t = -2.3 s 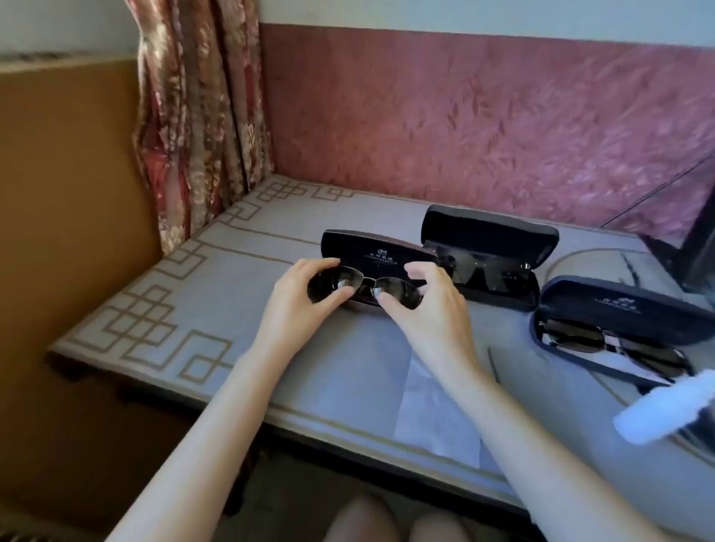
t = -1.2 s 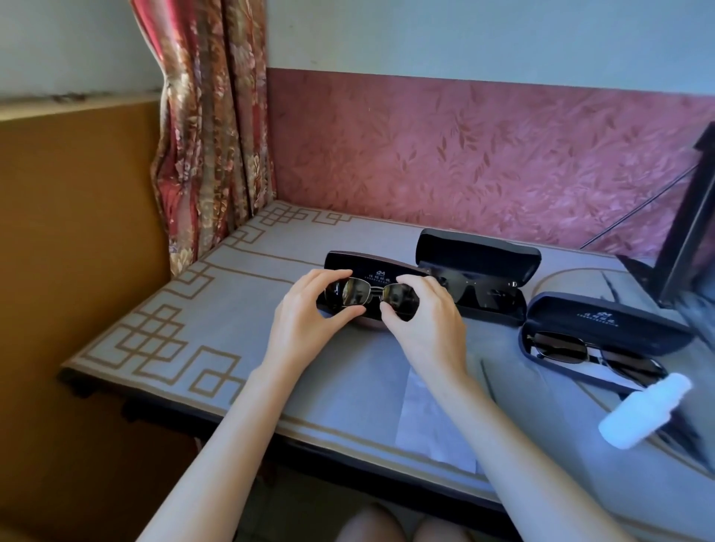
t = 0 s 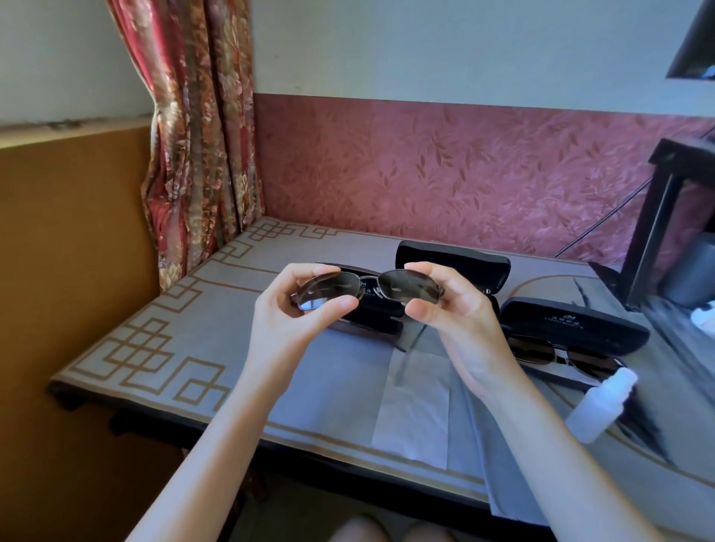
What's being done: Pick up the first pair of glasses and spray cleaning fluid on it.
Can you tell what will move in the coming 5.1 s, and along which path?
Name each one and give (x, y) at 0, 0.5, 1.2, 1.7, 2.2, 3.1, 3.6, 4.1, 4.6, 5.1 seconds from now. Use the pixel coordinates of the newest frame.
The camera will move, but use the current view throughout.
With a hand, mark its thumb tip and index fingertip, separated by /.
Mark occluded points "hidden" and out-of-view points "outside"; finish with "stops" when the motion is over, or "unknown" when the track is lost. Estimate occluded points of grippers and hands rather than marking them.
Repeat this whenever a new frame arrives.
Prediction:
metal-framed sunglasses: (370, 285) (385, 301) (441, 327) (416, 319) (414, 321) (410, 323) (404, 324) (390, 323) (399, 318) (390, 316)
small white spray bottle: (601, 406) (601, 406) (592, 398) (545, 375) (510, 358) (506, 348) (447, 357) (426, 367) (590, 393) (545, 406)
left hand: (352, 304)/(339, 274) (371, 334)/(359, 284) (424, 362)/(411, 311) (401, 354)/(387, 305) (401, 356)/(383, 305) (406, 355)/(377, 308) (397, 353)/(374, 306) (398, 353)/(375, 308) (395, 344)/(366, 303) (373, 350)/(356, 302)
right hand: (408, 307)/(403, 267) (419, 330)/(421, 274) (555, 391)/(564, 372) (536, 344)/(520, 301) (475, 359)/(484, 308) (478, 354)/(484, 306) (419, 368)/(409, 311) (396, 372)/(388, 318) (565, 390)/(599, 337) (536, 365)/(516, 346)

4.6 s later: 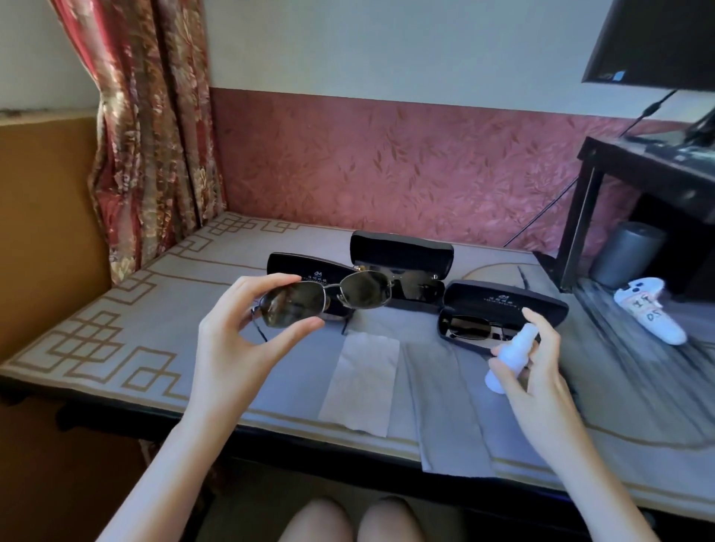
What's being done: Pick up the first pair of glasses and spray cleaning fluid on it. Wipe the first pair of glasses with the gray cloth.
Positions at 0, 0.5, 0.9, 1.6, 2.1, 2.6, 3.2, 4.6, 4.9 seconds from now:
metal-framed sunglasses: (332, 293) (325, 292) (323, 290) (332, 292) (335, 293) (319, 298) (303, 291) (327, 324) (335, 334)
small white spray bottle: (512, 359) (474, 373) (445, 384) (518, 360) stops
gray cleaning cloth: (445, 406) (445, 406) (445, 406) (445, 406) (445, 406) (448, 416) (393, 309) (295, 292) (291, 301)
left hand: (327, 317)/(301, 280) (309, 324)/(292, 280) (309, 319)/(291, 277) (317, 324)/(300, 279) (320, 325)/(304, 281) (313, 328)/(287, 285) (297, 321)/(269, 281) (275, 299)/(292, 284) (307, 295)/(328, 286)
right hand: (494, 359)/(518, 309) (464, 336)/(447, 320) (446, 352)/(434, 335) (504, 364)/(525, 322) (441, 340)/(416, 321) (412, 347)/(413, 348) (398, 268)/(393, 280) (357, 281)/(334, 270) (339, 292)/(327, 284)

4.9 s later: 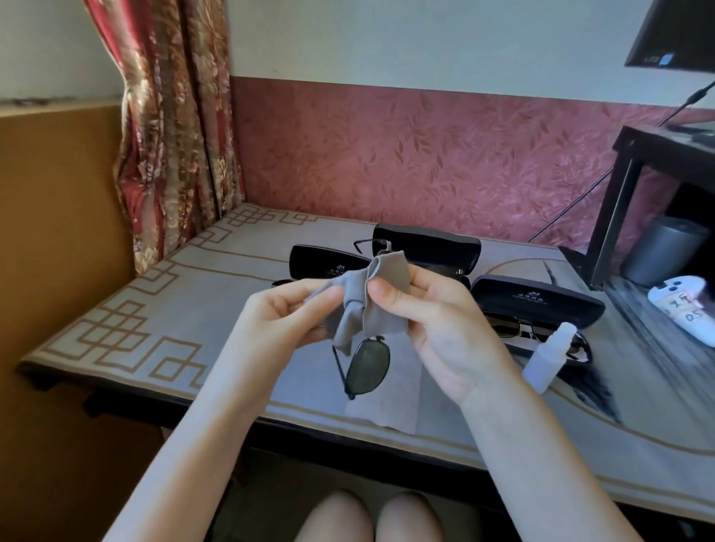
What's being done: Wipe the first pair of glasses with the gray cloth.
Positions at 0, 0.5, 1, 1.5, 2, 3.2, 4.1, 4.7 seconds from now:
metal-framed sunglasses: (369, 330) (386, 319) (383, 323) (380, 316) (396, 327) (389, 317) (415, 329) (404, 329)
gray cleaning cloth: (364, 296) (360, 295) (386, 295) (385, 280) (393, 289) (381, 291) (401, 306) (397, 296)
left hand: (341, 288)/(360, 280) (329, 269)/(348, 283) (385, 324)/(392, 306) (385, 291)/(374, 318) (390, 321)/(395, 320) (383, 322)/(390, 313) (349, 320)/(347, 314) (394, 338)/(407, 337)
right hand: (374, 286)/(358, 277) (402, 251)/(381, 288) (379, 280)/(379, 269) (403, 254)/(375, 262) (381, 266)/(383, 275) (387, 291)/(367, 267) (417, 290)/(409, 284) (392, 304)/(394, 282)

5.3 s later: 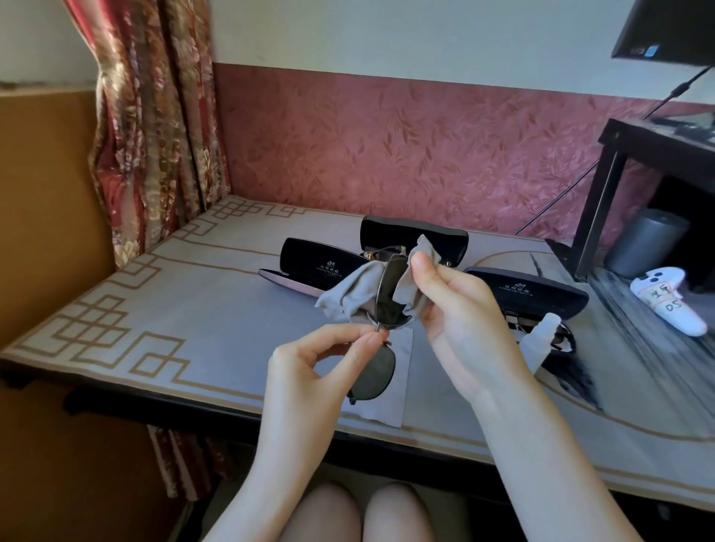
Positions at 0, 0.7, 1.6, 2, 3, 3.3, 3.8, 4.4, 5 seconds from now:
metal-framed sunglasses: (381, 330) (367, 313) (380, 306) (362, 303) (368, 303) (366, 305) (370, 296) (380, 298) (372, 306)
gray cleaning cloth: (378, 288) (415, 297) (378, 363) (371, 362) (370, 356) (374, 356) (377, 344) (373, 345) (371, 355)
left hand: (382, 339)/(388, 334) (365, 319)/(375, 307) (372, 325)/(392, 313) (365, 329)/(370, 313) (360, 326)/(385, 317) (359, 314)/(380, 312) (365, 318)/(386, 314) (353, 311)/(368, 301) (367, 314)/(388, 318)
right hand: (413, 257)/(387, 285) (443, 285)/(406, 314) (362, 358)/(364, 348) (374, 342)/(354, 321) (382, 316)/(359, 325) (377, 322)/(362, 342) (389, 303)/(363, 318) (363, 344)/(368, 328) (367, 330)/(359, 334)

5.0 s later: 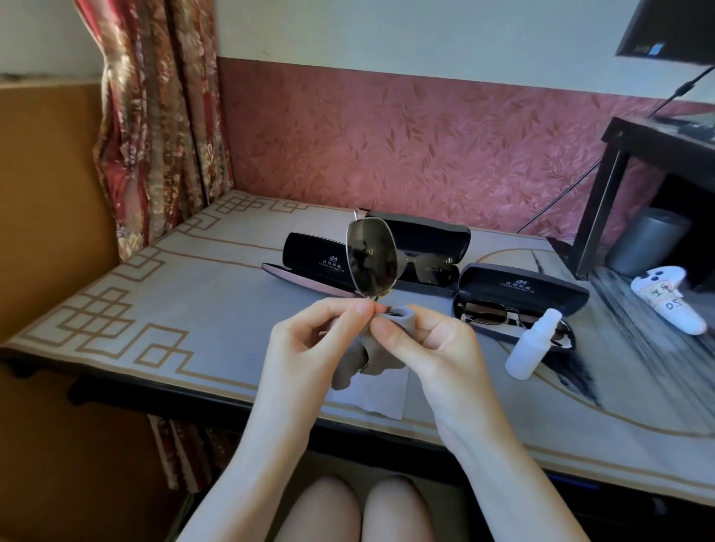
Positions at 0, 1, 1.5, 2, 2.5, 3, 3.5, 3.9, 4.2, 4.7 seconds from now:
metal-framed sunglasses: (375, 298) (372, 289) (376, 286) (371, 293) (365, 289) (368, 292) (358, 282) (364, 284) (361, 281) (329, 271)
gray cleaning cloth: (374, 346) (392, 356) (380, 362) (375, 368) (376, 369) (384, 356) (390, 382) (390, 376) (396, 370) (473, 331)
left hand: (371, 306)/(392, 310) (371, 301)/(387, 300) (375, 290)/(393, 295) (383, 301)/(384, 307) (372, 287)/(374, 308) (364, 299)/(376, 307) (364, 275)/(373, 290) (362, 279)/(378, 298) (362, 275)/(371, 302) (323, 268)/(333, 293)
right hand: (371, 322)/(362, 326) (402, 317)/(376, 343) (364, 370)/(369, 348) (361, 348)/(361, 348) (363, 356)/(369, 353) (392, 295)/(356, 315) (382, 349)/(382, 373) (381, 375)/(379, 357) (376, 371)/(381, 352) (465, 311)/(457, 318)

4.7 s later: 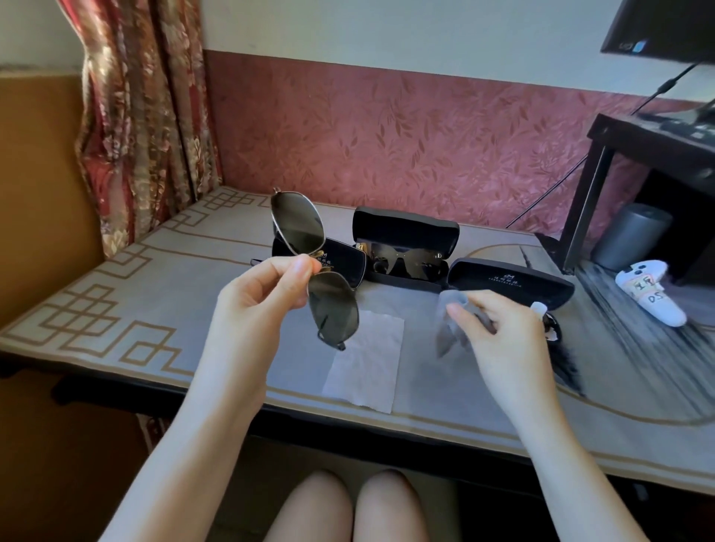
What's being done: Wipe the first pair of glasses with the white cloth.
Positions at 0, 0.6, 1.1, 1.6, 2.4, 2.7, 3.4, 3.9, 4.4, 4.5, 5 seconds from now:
metal-framed sunglasses: (316, 265) (303, 275) (317, 279) (325, 275) (343, 284) (360, 275) (357, 277) (359, 275) (349, 284) (351, 285) (357, 286)
gray cleaning cloth: (456, 322) (415, 370) stops
white cleaning cloth: (366, 361) (366, 361) (367, 346) (353, 292) (337, 342) (350, 332) (354, 329) (344, 324) (353, 336) stops
left hand: (310, 263)/(320, 288) (293, 272)/(314, 286) (309, 278)/(328, 294) (317, 277)/(337, 289) (339, 286)/(354, 296) (343, 293)/(353, 274) (341, 294)/(341, 273) (339, 283)/(344, 257) (338, 298)/(332, 269) (346, 296)/(338, 275) (350, 294)/(369, 292)
right hand: (453, 305)/(445, 312) (392, 304)/(389, 295) (383, 298)/(383, 310) (373, 282)/(361, 294) (342, 310)/(327, 315) (353, 312)/(347, 308) (351, 318)/(352, 311) (361, 281)/(361, 319) (344, 311)/(336, 315) (345, 325)/(340, 316) (367, 299)/(350, 310)

